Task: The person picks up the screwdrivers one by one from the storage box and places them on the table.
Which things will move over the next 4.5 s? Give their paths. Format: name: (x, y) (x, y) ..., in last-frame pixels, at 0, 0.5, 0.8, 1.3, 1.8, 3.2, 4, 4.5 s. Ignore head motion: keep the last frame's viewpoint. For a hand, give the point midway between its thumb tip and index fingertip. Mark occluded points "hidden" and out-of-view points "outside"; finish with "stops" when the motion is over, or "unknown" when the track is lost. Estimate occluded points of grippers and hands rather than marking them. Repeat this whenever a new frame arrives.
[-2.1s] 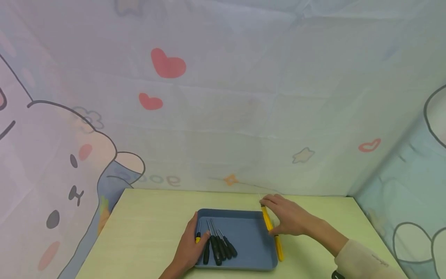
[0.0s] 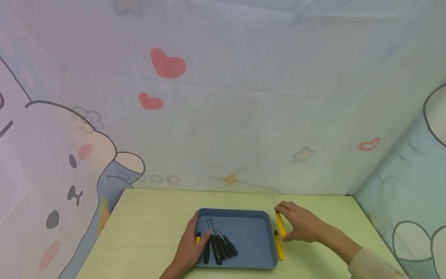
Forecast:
yellow-handled screwdriver: (280, 222) (280, 225) (281, 225) (282, 229) (284, 232) (280, 241) (280, 242) (281, 246)
right hand: (273, 219) (274, 221) (274, 222) (276, 225) (277, 229) (276, 239) (276, 235) (271, 225)

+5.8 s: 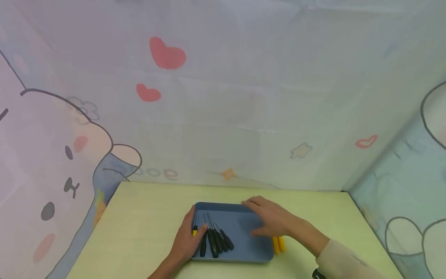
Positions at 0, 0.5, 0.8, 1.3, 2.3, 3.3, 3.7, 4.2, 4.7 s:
small black screwdriver: (227, 239) (227, 239) (227, 239) (227, 239) (226, 239) (226, 238) (226, 238) (228, 236) (234, 230)
right hand: (243, 214) (234, 217) (232, 220) (225, 230) (223, 237) (225, 237) (225, 236) (226, 234) (230, 228)

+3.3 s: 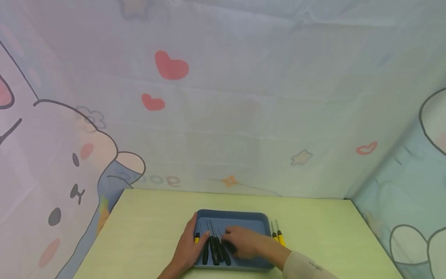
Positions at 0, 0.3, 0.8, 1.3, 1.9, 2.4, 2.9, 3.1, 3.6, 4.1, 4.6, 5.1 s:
small black screwdriver: (229, 245) (229, 245) (231, 243) (236, 236) (246, 227) (255, 224) (265, 217) (268, 216) (275, 215) (276, 216) (282, 220) (287, 226)
right hand: (227, 244) (227, 243) (228, 241) (233, 235) (242, 227) (250, 224) (258, 218) (261, 217) (268, 217) (269, 217) (275, 220) (279, 226)

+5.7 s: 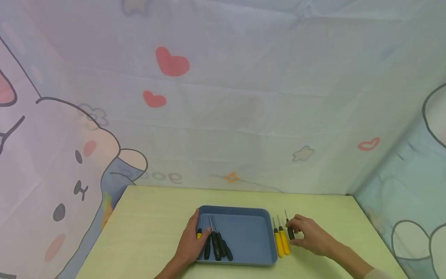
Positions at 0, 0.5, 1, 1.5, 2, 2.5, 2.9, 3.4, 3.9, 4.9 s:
small black screwdriver: (290, 231) (292, 239) stops
right hand: (282, 230) (283, 238) (283, 238) (273, 221) (266, 212) (260, 209) (255, 210) (254, 216) stops

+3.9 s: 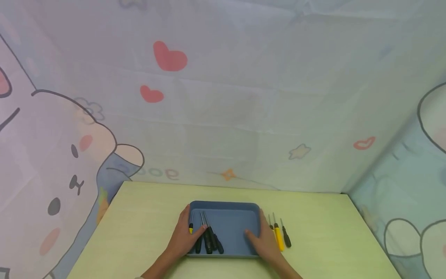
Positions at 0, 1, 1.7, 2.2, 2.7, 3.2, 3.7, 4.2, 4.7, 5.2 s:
small black screwdriver: (219, 244) (219, 244) (219, 244) (218, 243) (220, 244) (221, 242) (222, 241) (222, 235) (222, 225) (220, 220)
left hand: (198, 210) (210, 215) (218, 233) (218, 238) (219, 239) (221, 236) (220, 238) (223, 236) (223, 225) (221, 220)

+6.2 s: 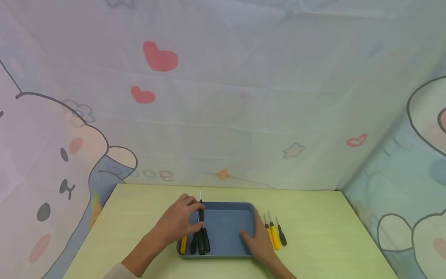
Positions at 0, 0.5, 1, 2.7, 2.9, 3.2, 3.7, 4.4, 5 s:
small black screwdriver: (201, 213) (194, 211) (185, 213) (170, 230) stops
left hand: (204, 213) (197, 211) (189, 212) (173, 229) (173, 232) (173, 233) (173, 233) (173, 232) (174, 220)

